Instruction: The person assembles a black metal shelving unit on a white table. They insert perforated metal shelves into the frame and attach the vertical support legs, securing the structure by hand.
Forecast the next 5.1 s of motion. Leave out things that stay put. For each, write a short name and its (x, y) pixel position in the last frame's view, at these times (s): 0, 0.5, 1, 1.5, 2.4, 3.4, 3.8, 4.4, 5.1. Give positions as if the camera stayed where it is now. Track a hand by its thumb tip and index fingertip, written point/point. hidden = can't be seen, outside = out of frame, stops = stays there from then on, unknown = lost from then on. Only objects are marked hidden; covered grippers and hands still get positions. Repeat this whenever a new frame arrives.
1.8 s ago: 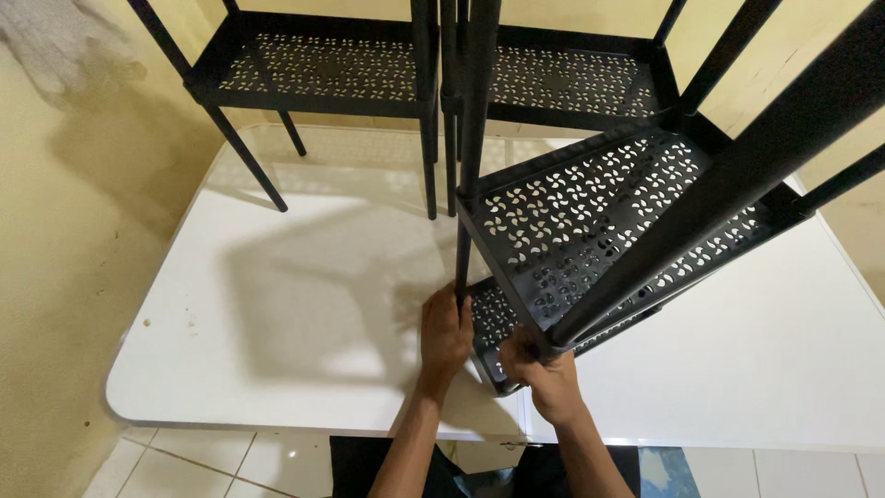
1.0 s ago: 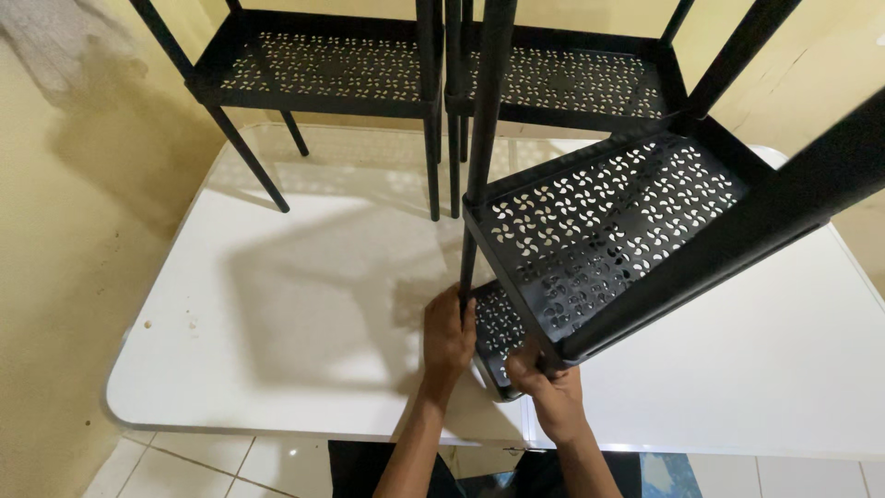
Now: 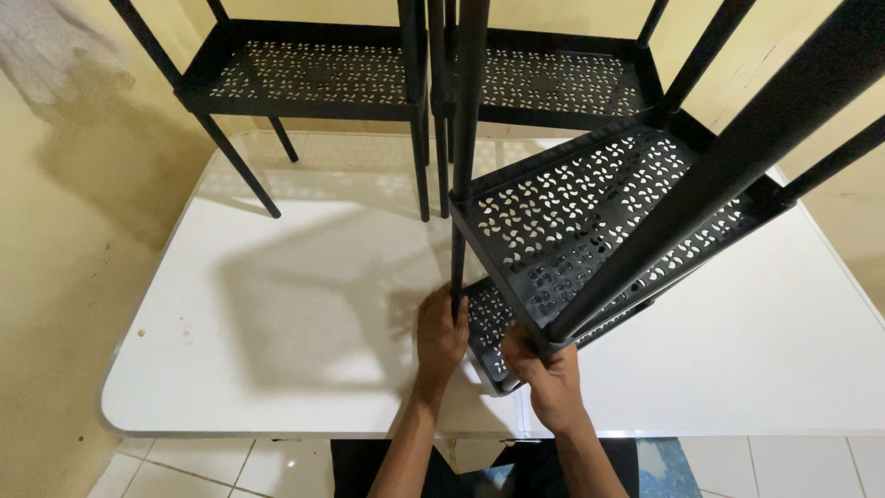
black shelf rack with base tray: (602, 224) (606, 226) (608, 226) (620, 231) (621, 263) (594, 236) (490, 234) (434, 211) (460, 224)
left hand: (464, 299)/(459, 285) (466, 300)/(460, 287) (467, 300)/(458, 286) (470, 302)/(458, 286) (478, 373)/(500, 358) (506, 419)/(513, 414) (538, 425)/(533, 406) (551, 352)/(535, 320) (525, 381)/(504, 312)
right hand: (518, 360)/(520, 361) (490, 365)/(497, 380) (522, 362)/(519, 362) (526, 363)/(528, 375) (592, 411)/(606, 433) (656, 375)/(666, 395) (602, 293)/(596, 271) (610, 315)/(570, 275) (570, 321)/(591, 327)

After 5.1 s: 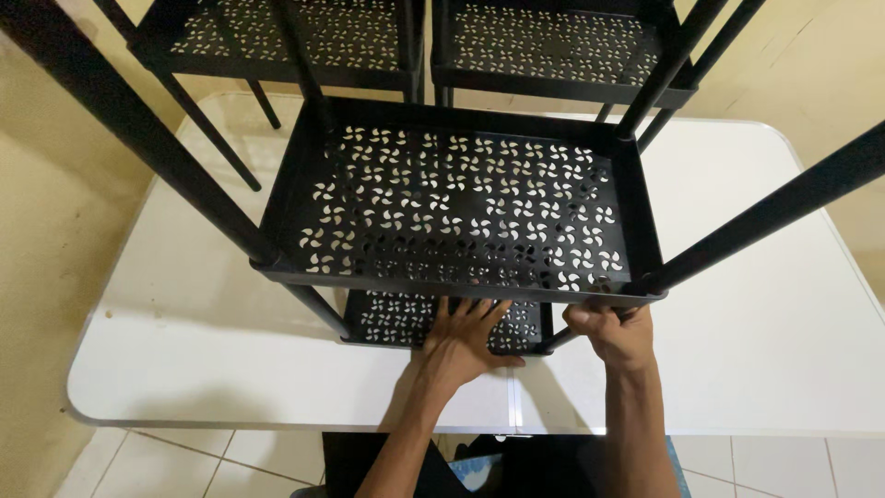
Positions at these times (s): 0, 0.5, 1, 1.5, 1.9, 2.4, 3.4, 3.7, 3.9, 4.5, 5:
left hand: (527, 370)/(506, 297) (529, 374)/(512, 298) (530, 376)/(512, 299) (530, 372)/(510, 296) (526, 372)/(511, 300) (534, 365)/(510, 293) (534, 367)/(508, 292) (535, 362)/(504, 295) (528, 361)/(506, 307) (346, 291)/(314, 268) (317, 272)/(319, 310)
right hand: (579, 314)/(602, 321) (571, 309)/(592, 323) (590, 290)/(593, 312) (576, 312)/(581, 330) (543, 316)/(558, 338) (581, 289)/(579, 309) (599, 276)/(601, 301) (600, 280)/(599, 303) (595, 276)/(594, 303) (555, 289)/(570, 316) (560, 301)/(569, 312)

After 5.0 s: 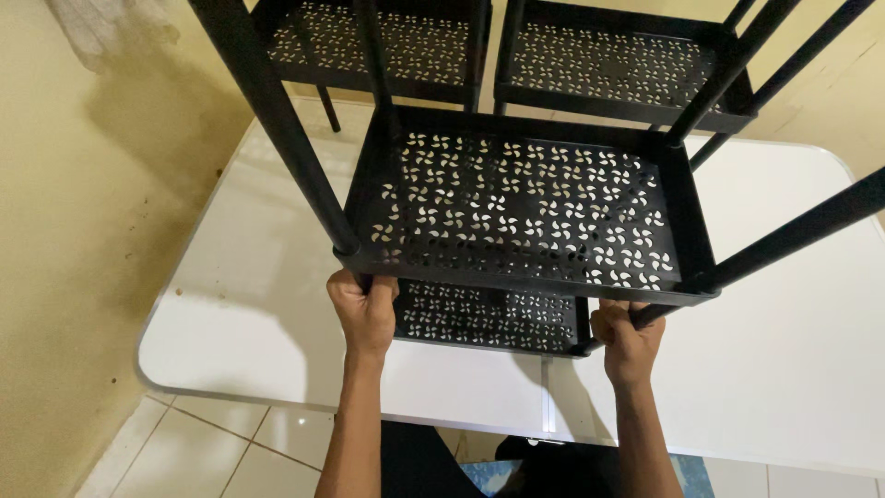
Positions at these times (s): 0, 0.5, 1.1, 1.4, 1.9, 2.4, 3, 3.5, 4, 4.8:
left hand: (390, 258)/(388, 292) (390, 266)/(388, 294) (397, 270)/(408, 277) (402, 269)/(401, 295) (404, 275)/(398, 308) (403, 277)/(403, 306) (410, 287)/(401, 322) (408, 294)/(401, 328) (407, 298)/(396, 327) (412, 301)/(405, 336)
right hand: (608, 306)/(617, 317) (599, 305)/(608, 322) (593, 300)/(610, 325) (594, 302)/(611, 326) (595, 300)/(614, 327) (595, 300)/(613, 327) (597, 297)/(612, 324) (596, 295)/(613, 323) (588, 307)/(602, 332) (582, 308)/(597, 330)

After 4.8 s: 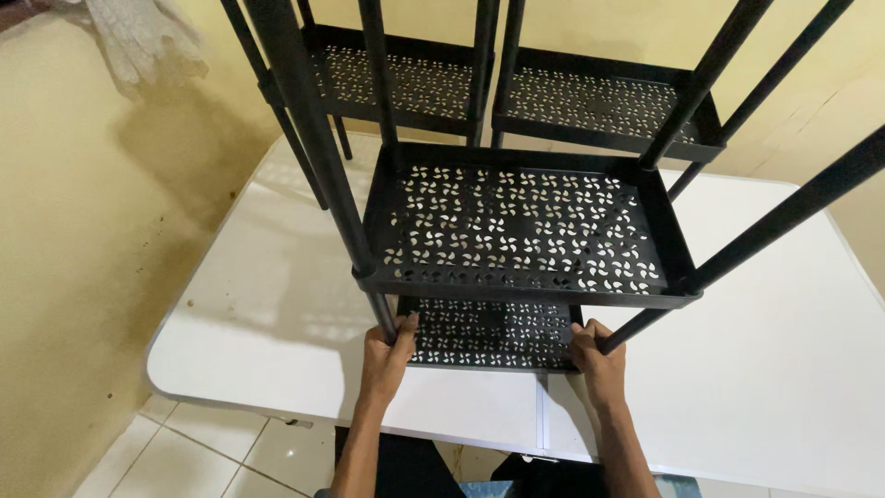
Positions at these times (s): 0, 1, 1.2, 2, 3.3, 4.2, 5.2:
black shelf rack with base tray: (520, 227) (522, 229) (518, 229) (513, 221) (877, 243) (873, 208) outside
left hand: (416, 315)/(407, 349) (408, 288)/(408, 313) (405, 290)/(408, 314) (398, 286)/(402, 316) (709, 300)/(690, 329) (723, 263)/(705, 294) (764, 313)/(730, 280)
right hand: (578, 329)/(591, 352) (616, 311)/(616, 324) (614, 314)/(613, 326) (574, 326)/(580, 352) outside (876, 350)/(877, 354) (818, 432)/(818, 425)

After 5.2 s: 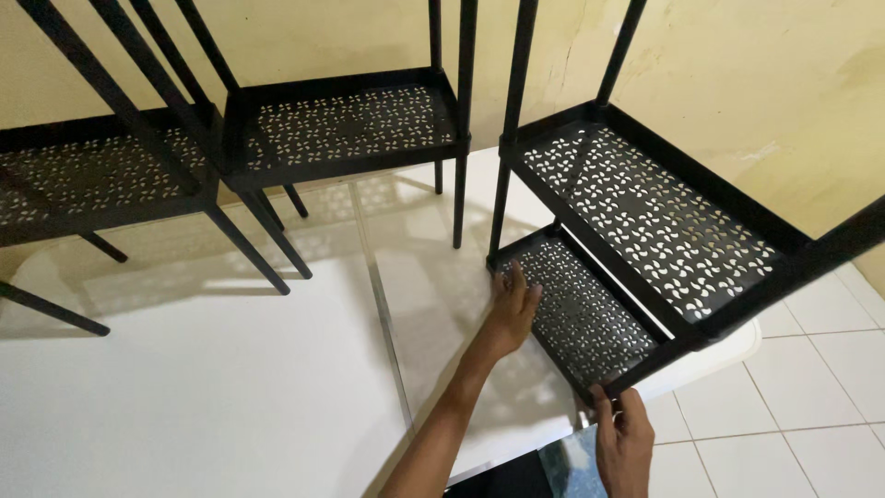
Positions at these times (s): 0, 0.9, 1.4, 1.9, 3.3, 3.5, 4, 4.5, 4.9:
black shelf rack with base tray: (647, 224) (614, 214) (592, 220) (612, 208) (541, 111) (536, 110) (531, 109) (534, 105) (517, 127)
left hand: (540, 290)/(512, 262) (553, 363)/(523, 316) (519, 322)/(518, 342) (502, 271)/(483, 265) (464, 245)/(442, 229) (461, 254)/(442, 244) (472, 268)/(453, 242) (472, 273)/(449, 245) (470, 277)/(449, 246)
right hand: (599, 392)/(599, 383) (508, 379)/(519, 361) (607, 377)/(623, 352) (552, 360)/(548, 350) (589, 225)/(594, 228) (584, 217)/(590, 221) (575, 215)/(578, 222) (571, 212)/(575, 217) (549, 244)/(590, 223)

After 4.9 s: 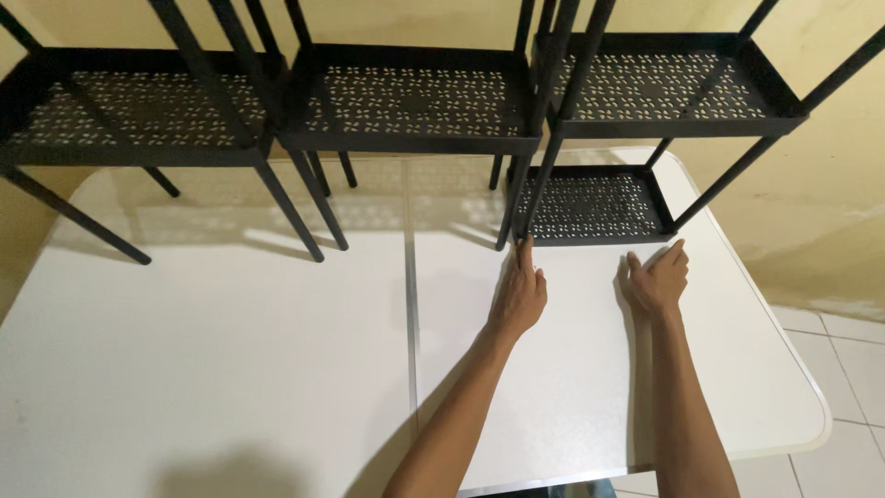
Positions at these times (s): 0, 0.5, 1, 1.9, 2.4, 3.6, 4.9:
black shelf rack with bare legs: (145, 111) (145, 111) (145, 111) (147, 119) (53, 198) (219, 377) (246, 354)
left hand: (542, 270)/(526, 234) (406, 363)/(402, 329) (220, 374)/(199, 350) (176, 378)/(153, 356) outside outside (214, 497)/outside
right hand: (630, 252)/(683, 239) (550, 322)/(579, 292) (353, 351)/(371, 306) (165, 210)/(168, 215) (41, 285)/(66, 295) (222, 294)/(221, 272) outside

